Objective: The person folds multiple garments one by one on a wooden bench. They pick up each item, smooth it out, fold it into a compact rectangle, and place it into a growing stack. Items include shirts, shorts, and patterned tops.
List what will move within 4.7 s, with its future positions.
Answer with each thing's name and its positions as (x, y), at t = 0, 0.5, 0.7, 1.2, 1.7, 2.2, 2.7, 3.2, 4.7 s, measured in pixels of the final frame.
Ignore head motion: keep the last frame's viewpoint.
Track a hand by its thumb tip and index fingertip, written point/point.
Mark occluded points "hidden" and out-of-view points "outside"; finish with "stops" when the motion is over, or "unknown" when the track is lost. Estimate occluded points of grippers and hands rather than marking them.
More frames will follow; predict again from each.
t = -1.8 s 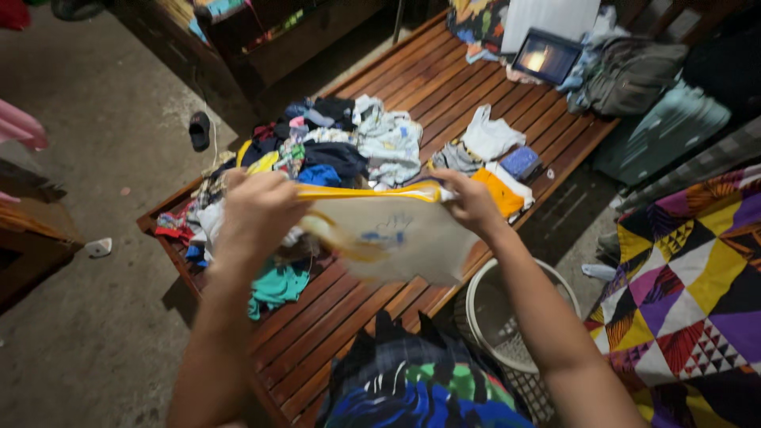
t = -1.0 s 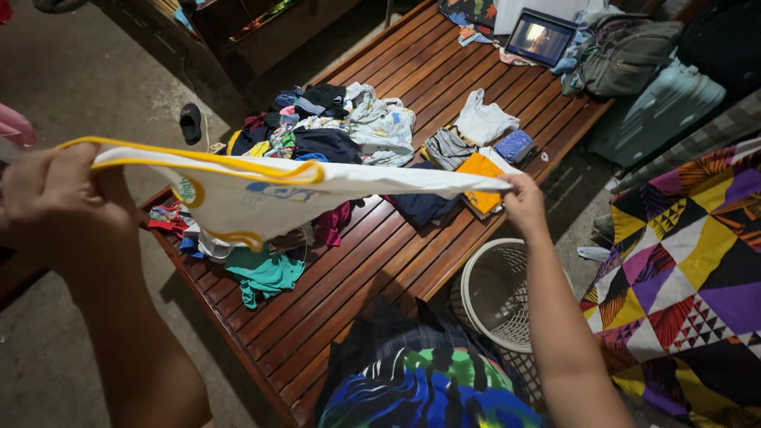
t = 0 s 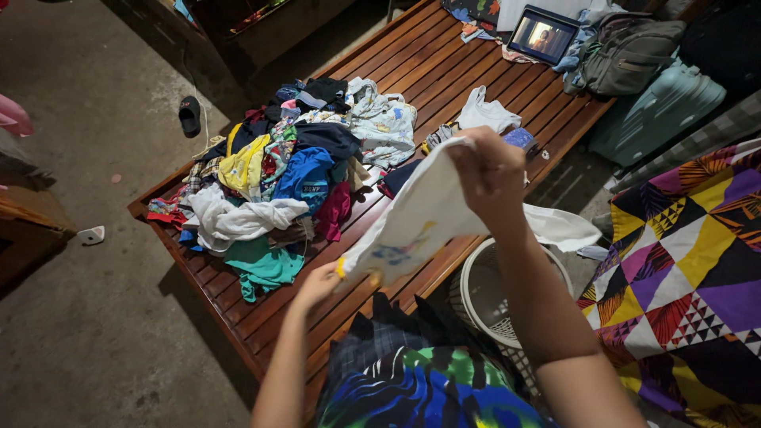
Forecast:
white tank top with yellow trim: (416, 220) (438, 214) (428, 219) (399, 223) (389, 256) (383, 258) (369, 206) (354, 228) (392, 274)
left hand: (345, 274)/(349, 265) (352, 242)/(354, 233) (312, 233)/(310, 227) (276, 236)/(285, 227) (266, 224)/(283, 215) (302, 196)/(311, 196) (289, 154)/(288, 160) (317, 234)/(313, 235) (333, 273)/(333, 268)
right hand: (458, 143)/(456, 146) (479, 144)/(493, 138) (503, 147)/(509, 148) (511, 179)/(514, 178) (489, 230)/(507, 220) (495, 228)/(493, 235) (467, 199)/(469, 209) (437, 262)/(436, 275) (453, 312)/(460, 310)

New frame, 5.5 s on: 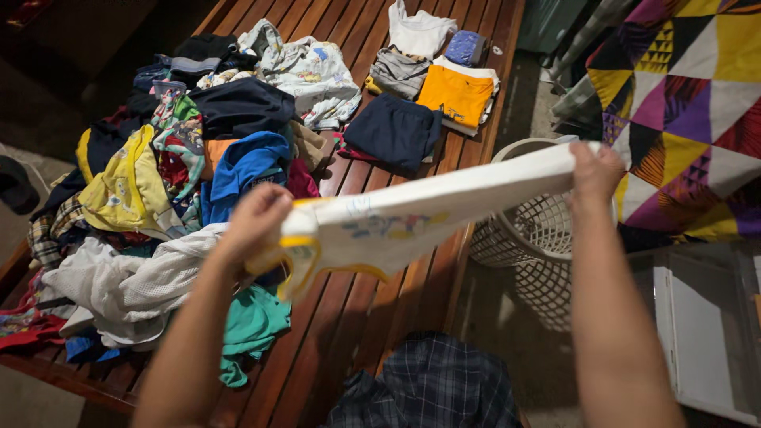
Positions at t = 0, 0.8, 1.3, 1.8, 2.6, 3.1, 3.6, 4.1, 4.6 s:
white tank top with yellow trim: (416, 216) (398, 222) (387, 237) (391, 239) (385, 240) (400, 235) (394, 243) (394, 259) (393, 257)
left hand: (288, 205)/(289, 203) (311, 271)/(304, 269) (346, 268)/(349, 258) (351, 261)/(353, 256) (388, 295)/(376, 254) (348, 213)/(339, 195) (364, 234)/(367, 228) (369, 268)/(369, 261) (351, 267)/(353, 258)
right hand: (575, 146)/(577, 149) (499, 233)/(495, 228) (422, 259)/(427, 245) (448, 252)/(443, 246) (450, 260)/(460, 237) (455, 264)/(463, 242) (400, 218)/(390, 206) (453, 251)/(452, 251) (437, 262)/(438, 254)

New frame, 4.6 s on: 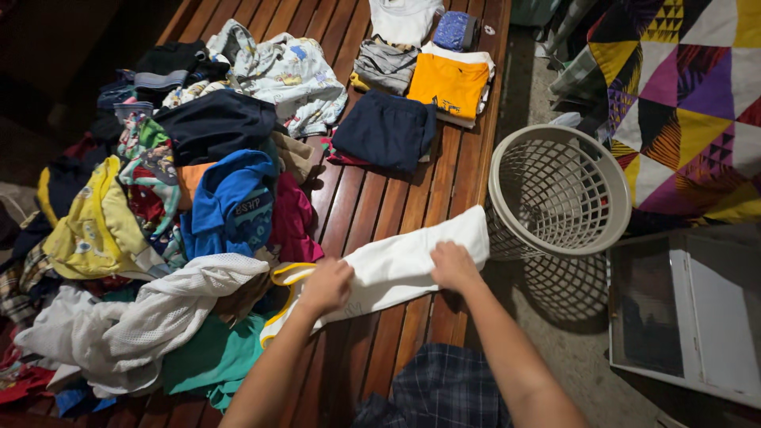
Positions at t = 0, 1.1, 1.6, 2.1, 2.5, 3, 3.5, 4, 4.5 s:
white tank top with yellow trim: (390, 267) (385, 268) (389, 269) (382, 273) (373, 276) (367, 277) (378, 257) (396, 258) (388, 260)
left hand: (345, 284)/(347, 274) (332, 278)/(337, 268) (409, 295)/(414, 272) (383, 247)/(400, 248) (384, 273)/(363, 257) (403, 290)/(391, 266) (358, 247)/(382, 232) (368, 241)/(397, 225) (359, 247)/(385, 236)
right hand: (437, 268)/(438, 260) (478, 248)/(476, 246) (473, 261)/(477, 261) (425, 285)/(418, 269) (417, 280)/(426, 268) (422, 280)/(430, 268) (346, 293)/(348, 271) (434, 235)/(435, 225) (418, 250)/(415, 237)

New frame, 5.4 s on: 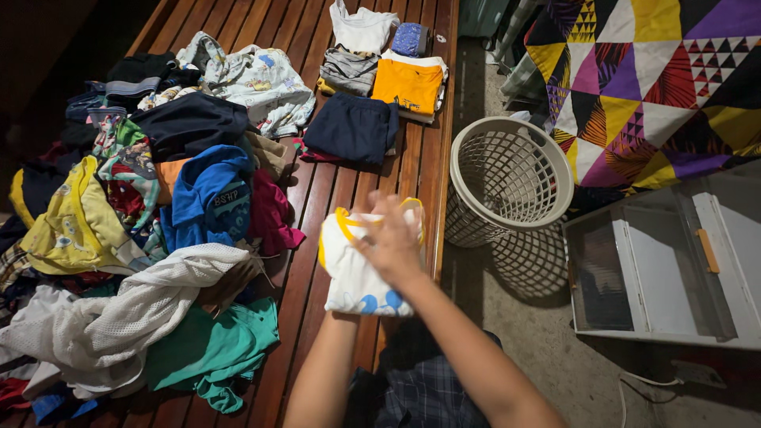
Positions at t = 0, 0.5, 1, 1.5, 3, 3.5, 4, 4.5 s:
white tank top with yellow trim: (369, 262) (372, 260) (375, 278) (376, 282) (408, 73) (370, 48) (353, 55) (353, 55)
left hand: (336, 227)/(365, 207) (318, 233)/(342, 233) (357, 259)/(357, 250) (352, 259)/(348, 247) (357, 84)/(374, 77) (356, 50)/(352, 54) (314, 89)/(301, 87) (279, 120)/(278, 117)
right hand: (357, 243)/(361, 216) (397, 250)/(401, 240) (393, 267)/(401, 246) (394, 267)/(401, 263) (420, 90)/(414, 91) (383, 50)/(381, 50) (378, 98)/(379, 100) (382, 111)/(381, 112)

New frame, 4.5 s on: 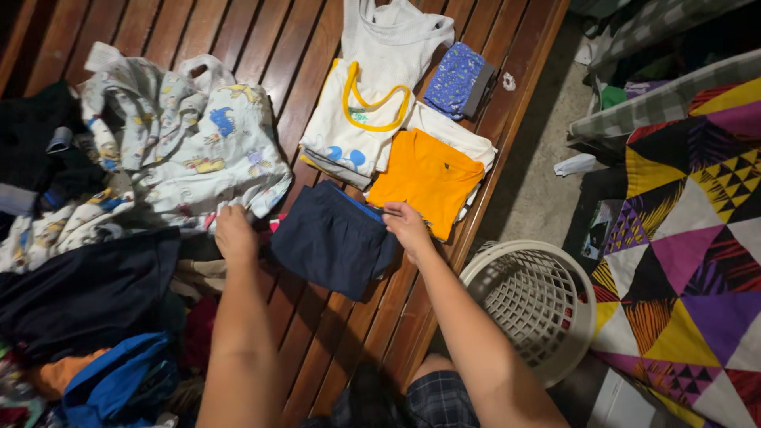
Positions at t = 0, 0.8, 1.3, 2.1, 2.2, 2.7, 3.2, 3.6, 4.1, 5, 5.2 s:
white shorts with colorful animal print: (200, 145) (192, 267) (195, 421) outside outside outside outside outside outside outside outside
left hand: (244, 216)/(242, 210) (152, 389)/(126, 416) outside outside outside outside outside outside outside outside outside
right hand: (386, 217)/(387, 207) (203, 316)/(207, 264) (245, 369)/(234, 350) outside outside outside outside outside outside outside outside

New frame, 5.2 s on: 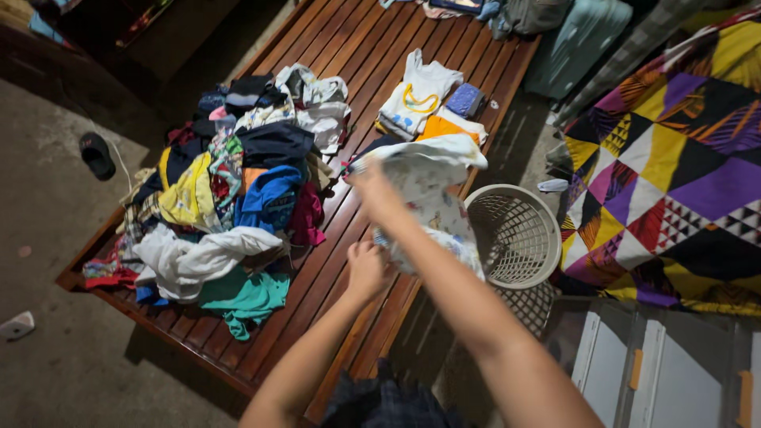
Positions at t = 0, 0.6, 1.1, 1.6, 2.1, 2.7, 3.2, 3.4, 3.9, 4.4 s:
white shorts with colorful animal print: (430, 196) (375, 248) (384, 243) (373, 248) (355, 261) (350, 265) (354, 276) (359, 274) (364, 275) (354, 239)
left hand: (391, 265)/(385, 259) (340, 265)/(334, 259) (337, 254)/(338, 253) (344, 282)/(329, 260) (330, 309)/(322, 305) (321, 298)/(314, 291) (320, 296)/(311, 287) (328, 292)/(324, 277) (334, 290)/(338, 288) (319, 259)/(321, 257)
right hand: (366, 192)/(355, 178) (393, 311)/(407, 293) (434, 283)/(430, 281) (404, 229)/(405, 225) (370, 267)/(378, 253) (364, 270)/(370, 254) (368, 289)/(372, 273) (356, 276)/(351, 260) (344, 268)/(334, 266) (408, 250)/(405, 242)

